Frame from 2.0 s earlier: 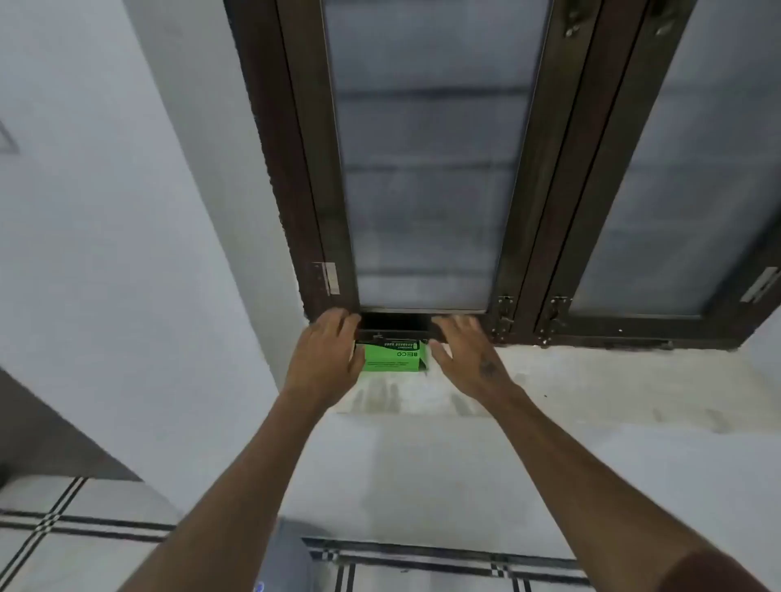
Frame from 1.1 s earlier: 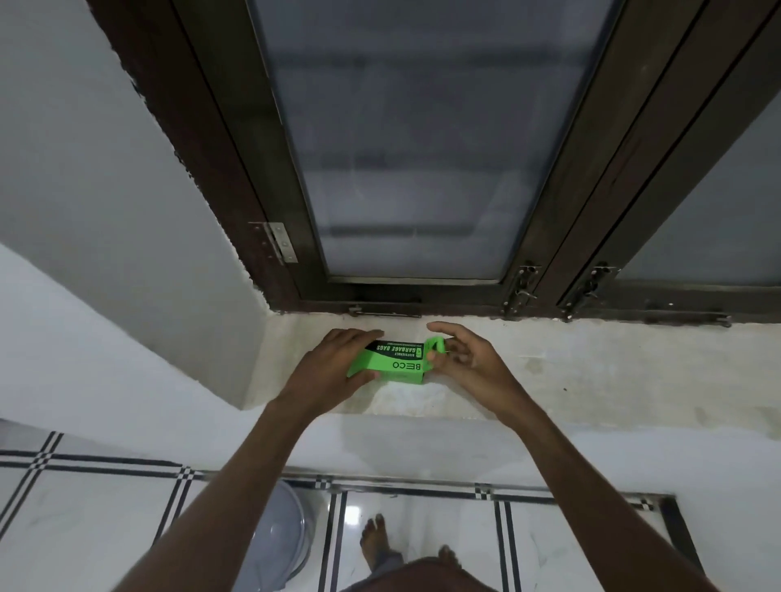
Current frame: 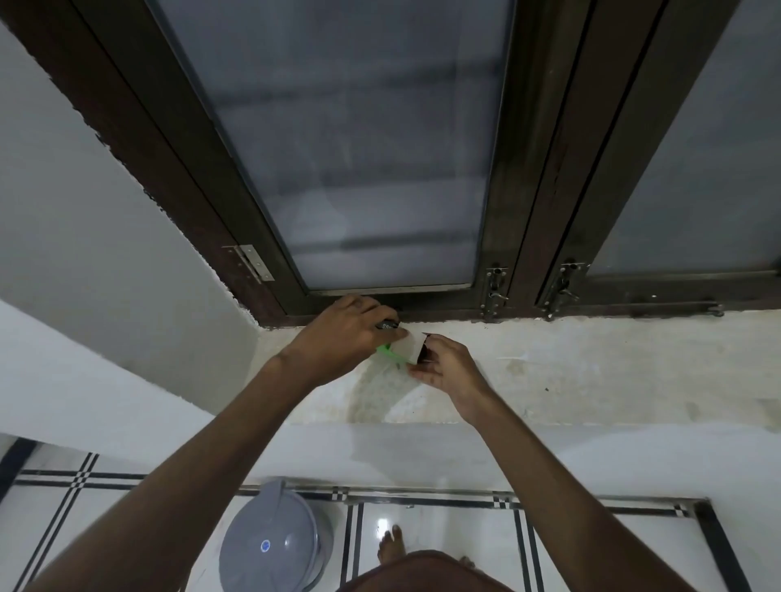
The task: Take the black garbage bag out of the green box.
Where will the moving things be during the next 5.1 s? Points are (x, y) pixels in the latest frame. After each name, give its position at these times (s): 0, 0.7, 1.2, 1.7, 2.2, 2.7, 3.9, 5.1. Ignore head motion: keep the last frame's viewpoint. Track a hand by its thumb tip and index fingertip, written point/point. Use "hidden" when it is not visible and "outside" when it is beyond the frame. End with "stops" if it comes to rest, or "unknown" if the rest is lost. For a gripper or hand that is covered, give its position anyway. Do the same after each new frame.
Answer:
green garbage bag box: (384, 345) (354, 366) (343, 379) stops
roll of black garbage bags: (425, 350) (461, 353) (462, 371) (518, 374) (544, 352) (534, 359) (515, 360) (514, 350)
black garbage bag: hidden hidden hidden (447, 353) (448, 347) (441, 370) (446, 365) (444, 344)
left hand: (366, 349)/(398, 328) (349, 383)/(356, 347) (469, 365)/(461, 364) (415, 342)/(427, 332) (384, 333)/(392, 328) (377, 299)/(376, 312) (446, 360)/(434, 356) (442, 330)/(448, 328)
right hand: (426, 344)/(410, 342) (492, 342)/(493, 323) (481, 336)/(478, 314) (485, 358)/(494, 346) (524, 341)/(515, 330) (521, 333)/(509, 335) (485, 327)/(493, 323) (498, 309)/(483, 309)

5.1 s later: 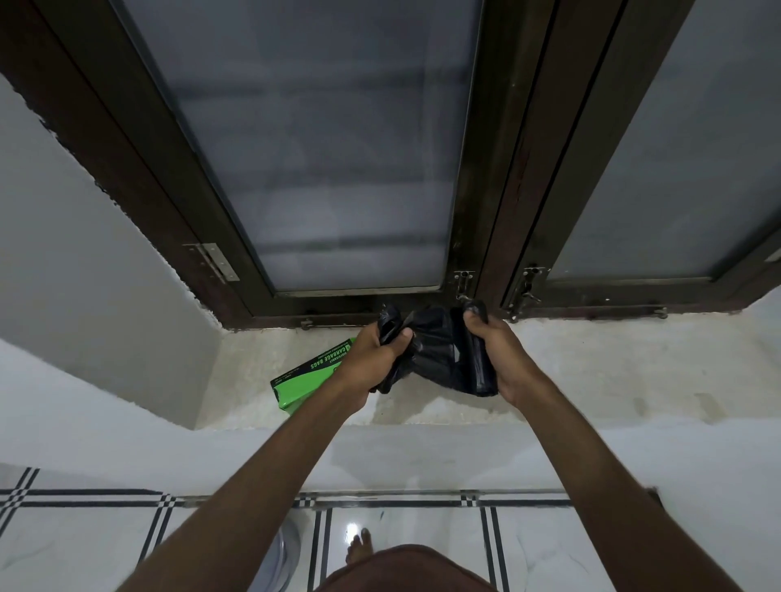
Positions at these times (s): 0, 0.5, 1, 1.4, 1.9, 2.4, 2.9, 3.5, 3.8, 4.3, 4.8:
green garbage bag box: (312, 376) (312, 376) (312, 376) (312, 376) (312, 376) (312, 376) (312, 376) (312, 376) (312, 376) (312, 376) (326, 367)
roll of black garbage bags: (480, 350) (473, 339) (473, 341) (473, 343) (476, 343) (475, 340) (477, 330) (510, 312) (499, 339) (424, 355) (411, 337)
black garbage bag: (412, 345) (412, 339) (414, 342) (417, 344) (418, 345) (421, 341) (429, 330) (433, 346) (392, 325) (313, 335) (339, 349)
left hand: (411, 331)/(417, 329) (407, 330)/(412, 325) (416, 335)/(423, 327) (421, 338)/(426, 333) (420, 337)/(428, 332) (431, 325)/(423, 346) (437, 322)/(437, 339) (440, 323)/(438, 344) (397, 305)/(398, 324) (303, 354)/(310, 319) (360, 365)/(342, 344)
right hand: (465, 311)/(451, 311) (456, 301)/(450, 298) (455, 304)/(455, 295) (457, 306)/(455, 301) (465, 305)/(462, 299) (465, 301)/(462, 293) (470, 295)/(467, 289) (514, 298)/(520, 289) (496, 306)/(496, 302) (424, 338)/(429, 327) (423, 337)/(434, 324)

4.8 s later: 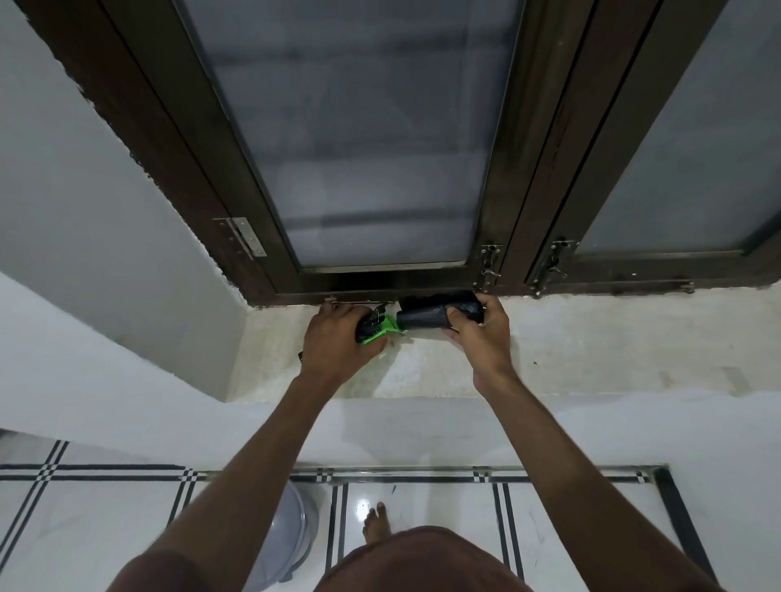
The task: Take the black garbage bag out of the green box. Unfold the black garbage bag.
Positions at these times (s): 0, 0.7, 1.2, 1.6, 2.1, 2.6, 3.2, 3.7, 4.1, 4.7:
green garbage bag box: (366, 336) (359, 342) (347, 341) (340, 351) (343, 363) (351, 350) (345, 341) (345, 341) (325, 331) (312, 334)
roll of black garbage bags: (437, 312) (435, 318) (408, 321) (387, 330) hidden hidden hidden hidden hidden hidden
black garbage bag: (365, 325) (374, 324) (358, 320) (349, 328) (299, 375) (307, 358) (303, 348) (308, 344) (280, 336) (227, 483)
left hand: (386, 339)/(367, 319) (389, 349)/(373, 318) (386, 356)/(363, 312) (384, 366)/(351, 319) (327, 400)/(303, 360) (328, 381)/(313, 345) (323, 369)/(309, 333) (329, 367)/(313, 333) (293, 345)/(276, 307) (207, 468)/(225, 454)
right hand: (449, 312)/(460, 299) (449, 317)/(460, 303) (421, 317)/(439, 304) (392, 327)/(406, 316) (391, 338)/(376, 327) (396, 330)/(402, 318) (395, 322)/(392, 314) (390, 313)/(382, 317) (363, 321)/(363, 306) (310, 386)/(302, 371)

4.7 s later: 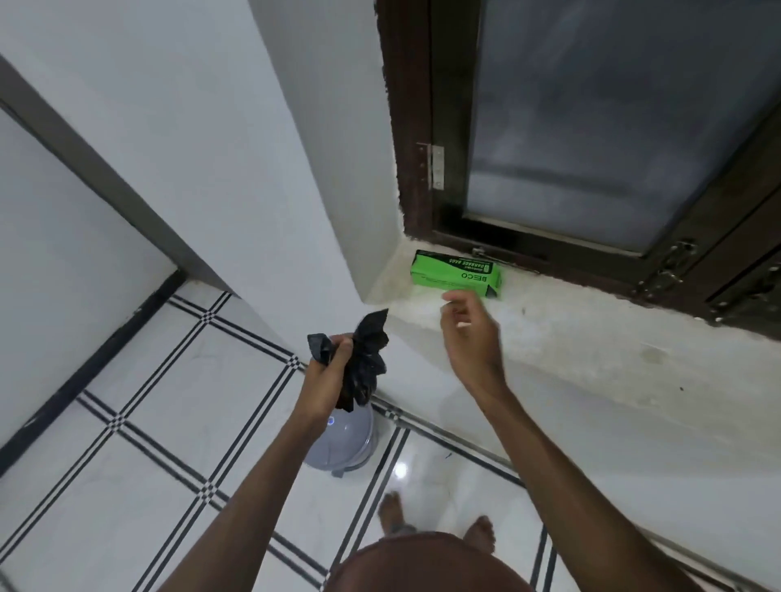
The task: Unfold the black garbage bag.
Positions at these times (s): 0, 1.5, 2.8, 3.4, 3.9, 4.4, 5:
black garbage bag: (358, 359) outside (120, 557) (141, 582) (136, 565) (163, 572) (177, 561)
left hand: (349, 340)/(362, 338) (89, 575)/(87, 573) (71, 522)/(83, 535) (94, 527)/(109, 525) (89, 503)/(105, 502) (103, 577)/(139, 559) outside/(176, 573)
right hand: (447, 311)/(444, 297) (309, 529)/(314, 505) (174, 548)/(172, 534) (215, 512)/(212, 503) outside/(153, 581) (223, 533)/(211, 535) (240, 537)/(235, 531)

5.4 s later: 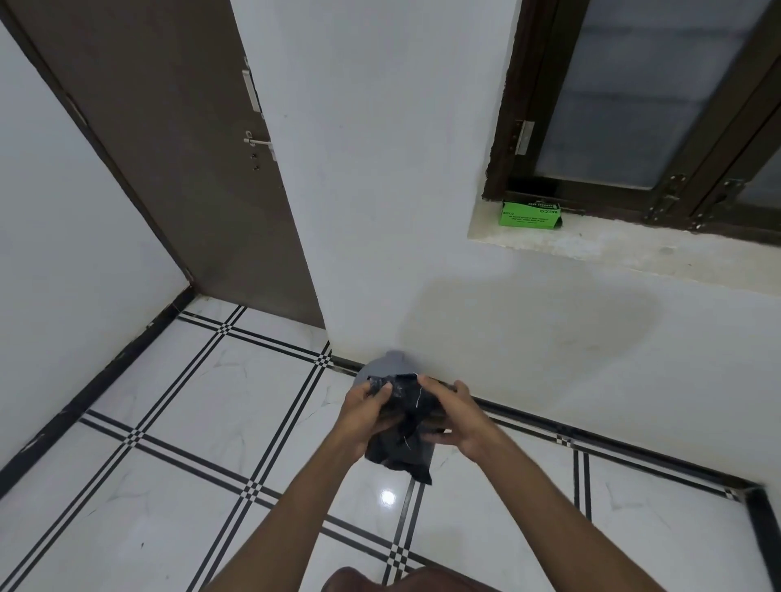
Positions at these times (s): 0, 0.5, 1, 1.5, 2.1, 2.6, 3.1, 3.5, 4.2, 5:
black garbage bag: (403, 422) (403, 405) (429, 387) (425, 367) (412, 369) (415, 387) (423, 385) (403, 382) (416, 408) (388, 427)
left hand: (391, 388)/(398, 384) (353, 385)/(350, 388) (425, 399)/(426, 391) (440, 381)/(409, 383) (335, 351)/(341, 362) (319, 348)/(318, 362) (322, 391)/(337, 388) (306, 377)/(316, 375) (345, 396)/(350, 407) (298, 394)/(307, 381)
right hand: (416, 382)/(437, 393) (457, 383)/(474, 368) (438, 355)/(456, 354) (435, 360)/(441, 355) (495, 377)/(468, 368) (531, 374)/(512, 347) (527, 370)/(520, 345) (536, 406)/(506, 381) (514, 403)/(498, 376) (460, 500)/(450, 473)

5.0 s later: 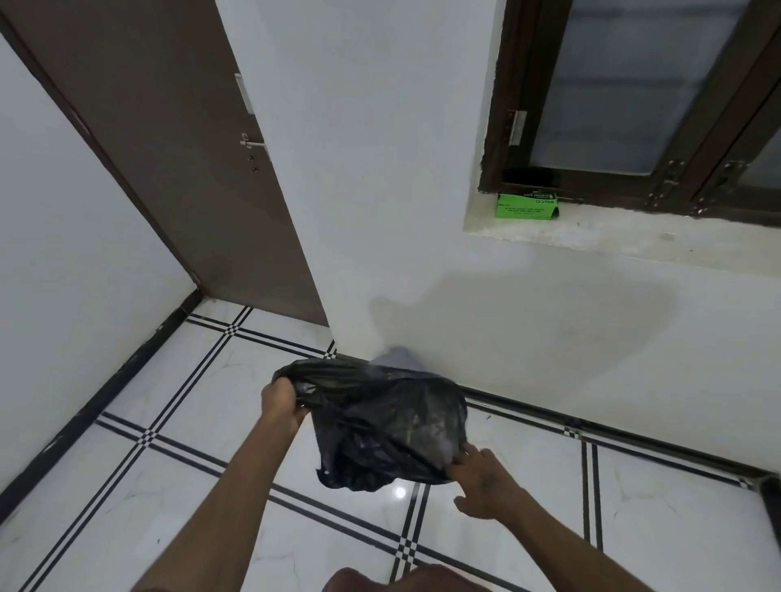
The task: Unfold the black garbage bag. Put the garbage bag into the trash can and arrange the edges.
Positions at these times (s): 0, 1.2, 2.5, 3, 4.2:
black garbage bag: (384, 421) (358, 388) (326, 387) (344, 318) (343, 361)
left hand: (294, 391)/(303, 377) (273, 354)/(289, 342) (259, 383)/(272, 379) (270, 311)/(274, 303) (260, 360)/(258, 341)
right hand: (458, 492)/(448, 466) (424, 383)/(426, 368) (394, 373)/(400, 377) (396, 302)/(399, 287) (417, 356)/(426, 349)

